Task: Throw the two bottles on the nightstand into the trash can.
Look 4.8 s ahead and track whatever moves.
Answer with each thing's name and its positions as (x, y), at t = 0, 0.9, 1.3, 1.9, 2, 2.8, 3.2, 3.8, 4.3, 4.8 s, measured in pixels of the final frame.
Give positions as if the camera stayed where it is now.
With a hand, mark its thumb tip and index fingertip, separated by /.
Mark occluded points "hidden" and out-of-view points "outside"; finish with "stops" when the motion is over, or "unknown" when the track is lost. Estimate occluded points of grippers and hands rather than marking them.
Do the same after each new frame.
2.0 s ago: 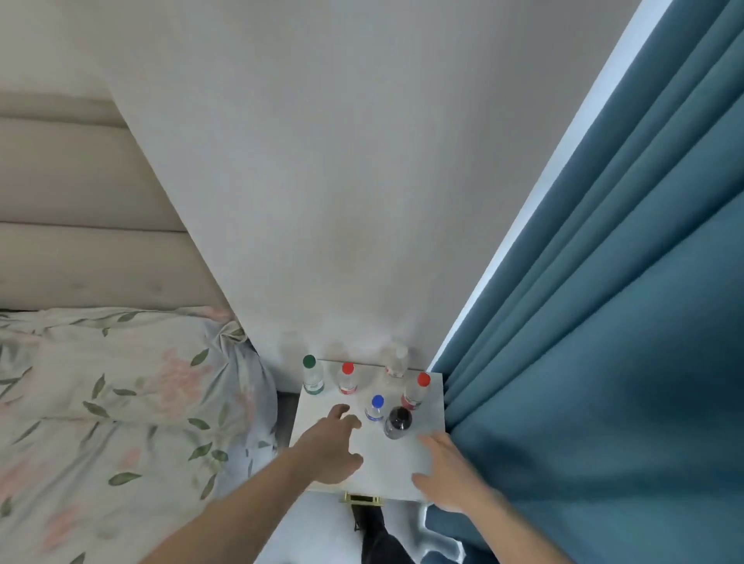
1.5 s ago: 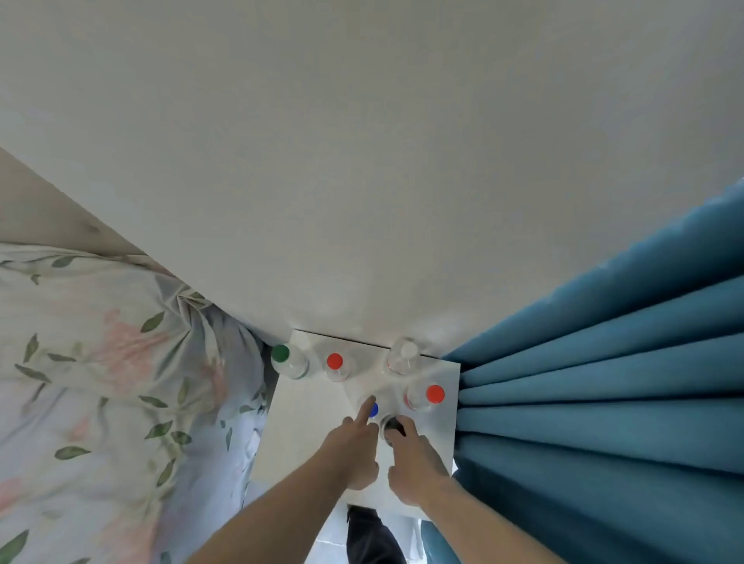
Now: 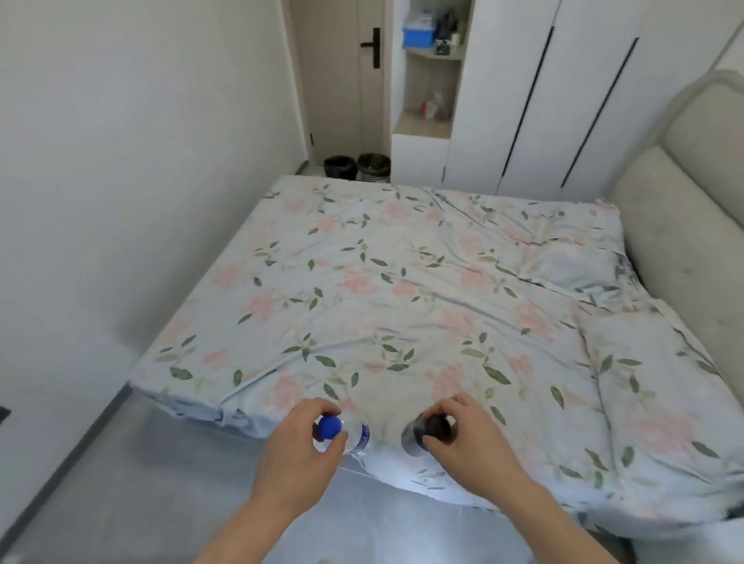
clear bottle with blue cap: (344, 433) (5, 391) outside outside outside outside outside (113, 128) (191, 112) (237, 91)
dark bottle with black cap: (424, 434) (120, 352) outside outside outside outside (27, 186) (138, 135) (197, 112) (235, 89)
left hand: (344, 436)/(341, 419) outside outside outside outside outside outside (100, 110)/(102, 105) (181, 97)/(184, 93) (228, 75)/(231, 73)
right hand: (428, 439)/(423, 430) (96, 343)/(92, 338) outside outside outside outside (9, 166)/(9, 161) (126, 120)/(125, 114) (187, 100)/(188, 93) (229, 78)/(230, 70)

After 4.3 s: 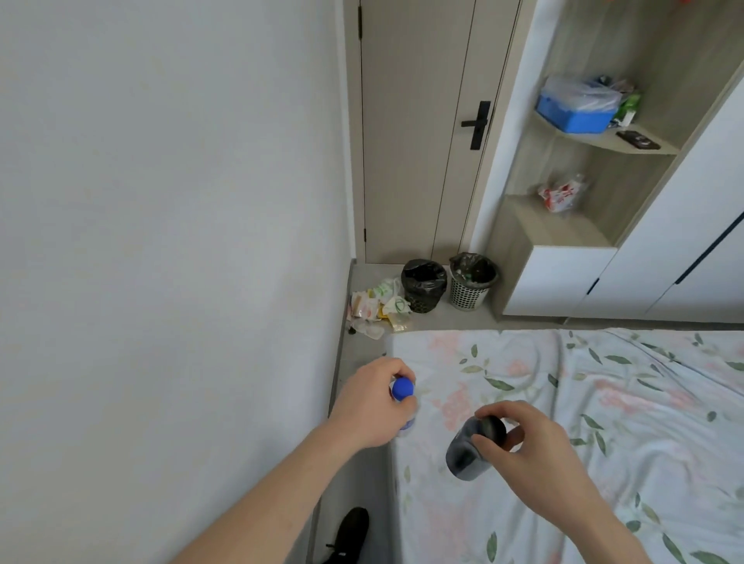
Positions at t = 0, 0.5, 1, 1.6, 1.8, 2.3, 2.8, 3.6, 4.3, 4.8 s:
clear bottle with blue cap: (405, 401) (422, 267) (421, 232) (429, 194) (428, 193) (426, 179) (452, 181) (474, 215) (469, 249) (475, 256)
dark bottle with black cap: (474, 448) (467, 319) (454, 274) (454, 230) (457, 230) (449, 211) (480, 208) (490, 242) (481, 280) (482, 284)
left hand: (409, 399)/(414, 384) (424, 265)/(429, 258) (421, 227)/(427, 223) (429, 190)/(435, 190) (426, 189)/(432, 188) (424, 178)/(428, 176) (451, 179)/(455, 180) (473, 216)/(474, 215) (468, 250)/(469, 249) (474, 256)/(475, 257)
right hand: (474, 441)/(475, 422) (468, 294)/(467, 277) (455, 243)/(457, 232) (454, 203)/(457, 193) (455, 202)/(458, 194) (450, 183)/(453, 179) (481, 181)/(485, 178) (493, 219)/(494, 220) (481, 263)/(482, 264) (486, 268)/(487, 268)

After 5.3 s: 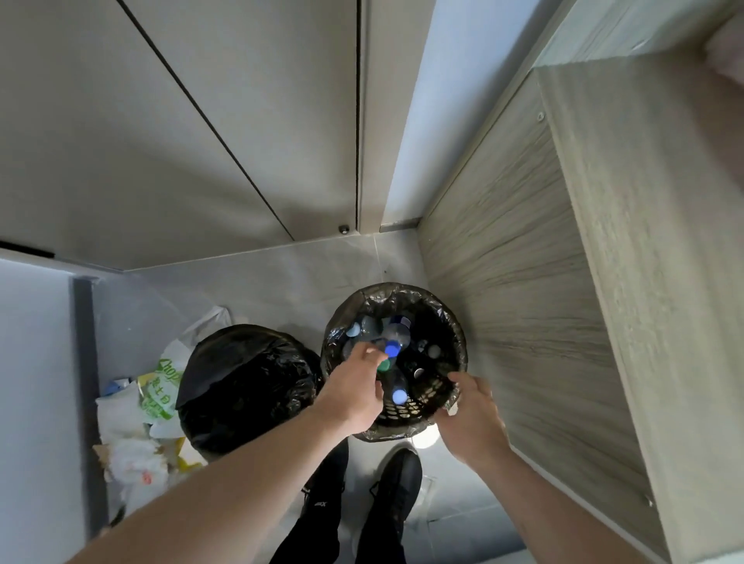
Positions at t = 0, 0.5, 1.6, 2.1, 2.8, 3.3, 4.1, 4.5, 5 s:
left hand: (374, 378)/(385, 352) outside unknown
right hand: (440, 408)/(447, 373) outside/(398, 492) unknown

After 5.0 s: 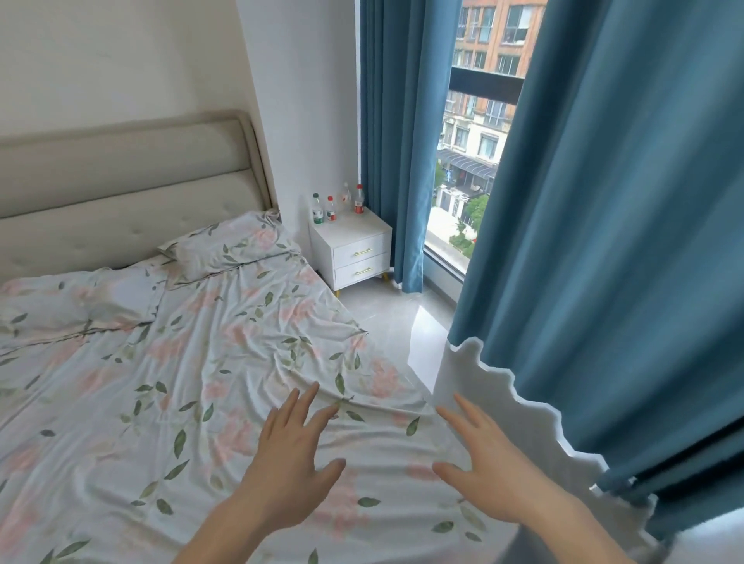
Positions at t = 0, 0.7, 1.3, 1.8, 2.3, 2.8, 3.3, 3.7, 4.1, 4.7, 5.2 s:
left hand: (344, 448)/(338, 396) (483, 359)/(463, 326) (551, 288)/(530, 268) (510, 261)/(488, 243) (436, 215)/(418, 203) (395, 192)/(380, 182) (370, 169)/(356, 162) (341, 170)/(326, 162) (326, 172)/(315, 166) (321, 184)/(314, 183) (319, 196)/(319, 198)
right hand: (434, 458)/(437, 397) (558, 354)/(542, 317) (610, 289)/(590, 266) (561, 247)/(541, 229) (477, 213)/(464, 200) (431, 189)/(421, 180) (399, 172)/(391, 166) (372, 169)/(366, 162) (354, 166)/(352, 162) (336, 187)/(330, 184) (337, 201)/(329, 203)

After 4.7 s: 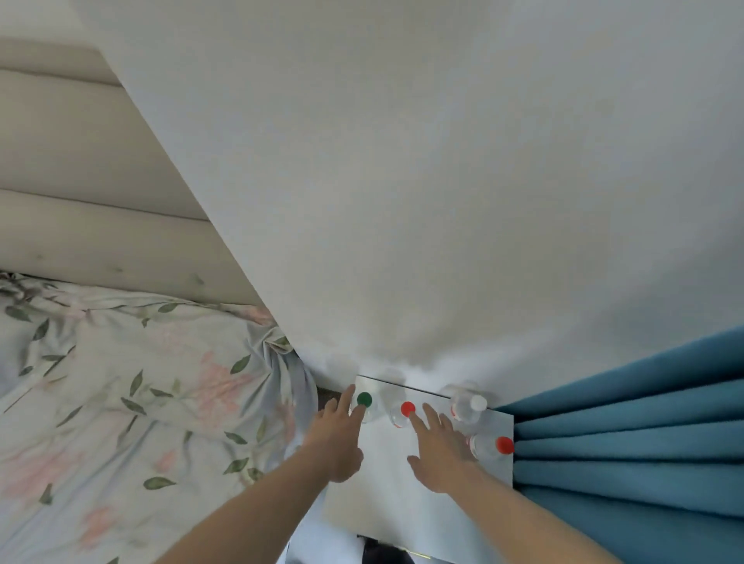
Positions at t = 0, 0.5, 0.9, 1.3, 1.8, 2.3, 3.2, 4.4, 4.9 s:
clear bottle with green cap: (365, 405) (368, 407) (312, 462) outside hidden hidden hidden hidden hidden
small clear bottle with red cap: (403, 414) (401, 416) (392, 445) outside hidden hidden hidden hidden hidden
left hand: (355, 445)/(360, 401) (358, 430)/(363, 420) (290, 480)/(305, 465) outside unknown
right hand: (410, 452)/(415, 408) (413, 438)/(399, 416) (390, 459)/(381, 450) outside unknown

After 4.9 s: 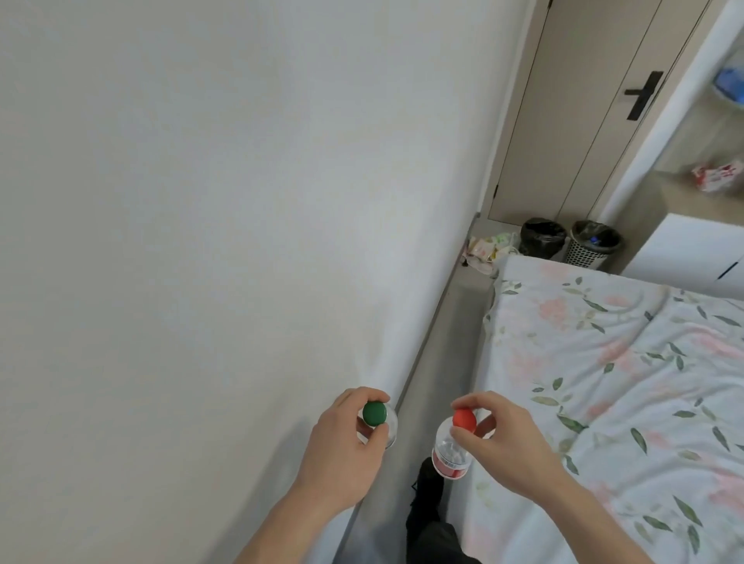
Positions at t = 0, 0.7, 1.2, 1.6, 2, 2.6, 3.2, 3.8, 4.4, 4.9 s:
clear bottle with green cap: (380, 423) (487, 233) (532, 190) (548, 168) (546, 154) (568, 126) (572, 124) (601, 127) (628, 158) (602, 198)
small clear bottle with red cap: (455, 444) (540, 256) (570, 211) (587, 185) (591, 172) (595, 138) (596, 136) (626, 132) (655, 162) (622, 205)
left hand: (381, 424)/(392, 403) (487, 233)/(495, 221) (534, 185)/(540, 178) (554, 165)/(560, 161) (550, 150)/(555, 145) (572, 124)/(578, 122) (577, 123)/(580, 123) (603, 127)/(607, 126) (626, 156)/(627, 159) (599, 200)/(603, 201)
right hand: (455, 431)/(453, 413) (543, 253)/(543, 242) (574, 209)/(577, 200) (594, 185)/(599, 178) (596, 172)/(599, 167) (600, 140)/(604, 135) (599, 136)/(603, 134) (630, 133)/(633, 131) (658, 161)/(658, 163) (625, 206)/(623, 207)

